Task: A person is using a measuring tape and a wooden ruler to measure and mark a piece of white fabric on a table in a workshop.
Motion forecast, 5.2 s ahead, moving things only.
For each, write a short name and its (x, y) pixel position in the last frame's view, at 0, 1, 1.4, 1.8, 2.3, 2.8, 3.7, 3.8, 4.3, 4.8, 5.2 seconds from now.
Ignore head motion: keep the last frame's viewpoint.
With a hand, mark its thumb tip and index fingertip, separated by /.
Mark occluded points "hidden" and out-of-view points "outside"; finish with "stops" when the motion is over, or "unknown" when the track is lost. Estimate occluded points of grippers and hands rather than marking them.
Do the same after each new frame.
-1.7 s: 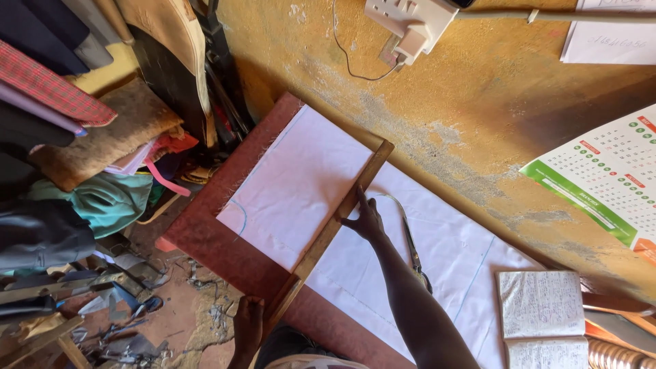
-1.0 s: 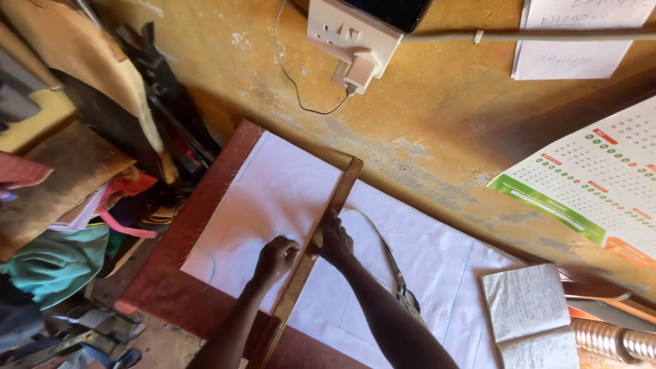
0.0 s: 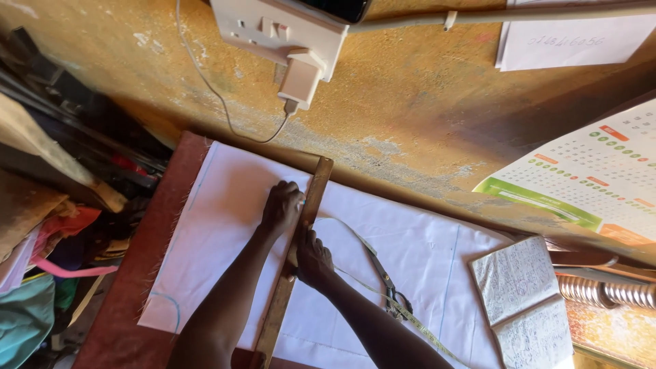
long wooden ruler: (292, 261) (281, 302) (272, 323) (274, 318) (275, 306) (275, 306) (275, 306) (275, 306) (276, 303) (268, 327) (290, 245)
yellow measuring tape: (395, 305) (395, 305) (395, 305) (395, 305) (377, 318) (380, 319) (377, 317) (378, 317) (378, 319) (392, 323) (391, 332)
left hand: (300, 198)/(300, 202) (276, 281)/(273, 283) (261, 322)/(259, 324) (247, 328)/(245, 325) (252, 345)/(250, 344) (256, 341)/(252, 340) (252, 334)/(254, 337) (256, 327)/(255, 328) outside outside (200, 239)/(198, 237)
right hand: (289, 277)/(304, 228) (290, 278)/(301, 231) (287, 287)/(301, 239) (286, 283)/(298, 249) (262, 325)/(264, 320) (258, 326)/(263, 325) (266, 328)/(264, 320) (267, 326)/(264, 318) (278, 333)/(286, 335) (340, 367)/(344, 339) outside

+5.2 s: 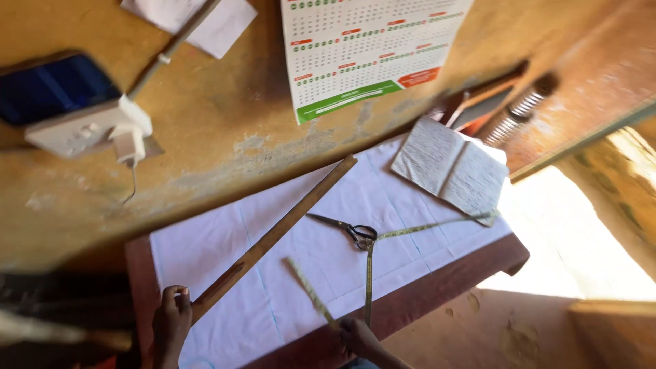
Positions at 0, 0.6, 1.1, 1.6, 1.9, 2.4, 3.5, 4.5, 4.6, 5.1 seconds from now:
long wooden ruler: (256, 251) (254, 228) (252, 211) stops
yellow measuring tape: (370, 251) (359, 301) (349, 349) outside (343, 361) (338, 319) (335, 332) stops

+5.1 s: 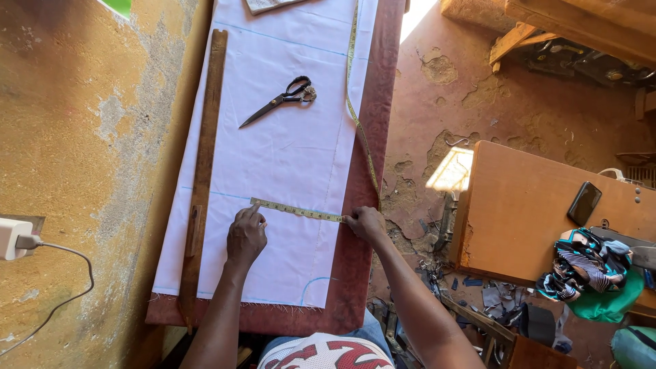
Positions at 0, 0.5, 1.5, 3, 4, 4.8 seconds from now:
yellow measuring tape: (369, 159) (367, 158) (367, 159) (375, 173) (373, 171) (373, 167)
left hand: (263, 223)/(263, 224) (263, 225)/(262, 225) (259, 224)/(258, 223) (250, 203)/(249, 202) (250, 177)/(251, 176) (247, 227)/(245, 225)
right hand: (344, 217)/(354, 225) (343, 217)/(352, 225) (344, 217)/(351, 225) (265, 244)/(256, 211) (257, 245)/(250, 208) (256, 249)/(252, 222)

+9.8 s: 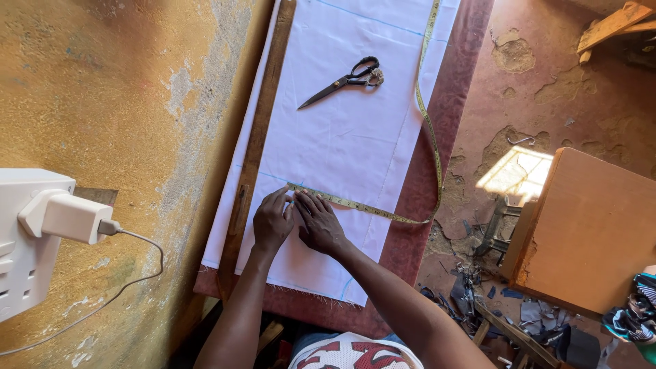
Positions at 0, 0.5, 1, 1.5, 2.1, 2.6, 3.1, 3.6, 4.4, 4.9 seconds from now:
yellow measuring tape: (440, 172) (440, 173) (439, 170) (438, 169) (439, 172) (438, 169) (439, 170) (438, 173) (438, 165) (421, 172)
left hand: (289, 204)/(290, 203) (275, 210)/(273, 208) (277, 211)/(276, 210) (280, 189)/(280, 187) (289, 187)/(288, 189) (312, 142)/(311, 143) (281, 196)/(285, 196) (290, 207)/(291, 208) stops
right hand: (302, 230)/(295, 202) (302, 230)/(297, 202) (301, 230)/(297, 202) (289, 231)/(292, 195) (284, 229)/(288, 196) (287, 231)/(287, 194) (290, 235)/(295, 196) (324, 218)/(320, 204) (392, 222)/(399, 213) (397, 216)/(401, 215)

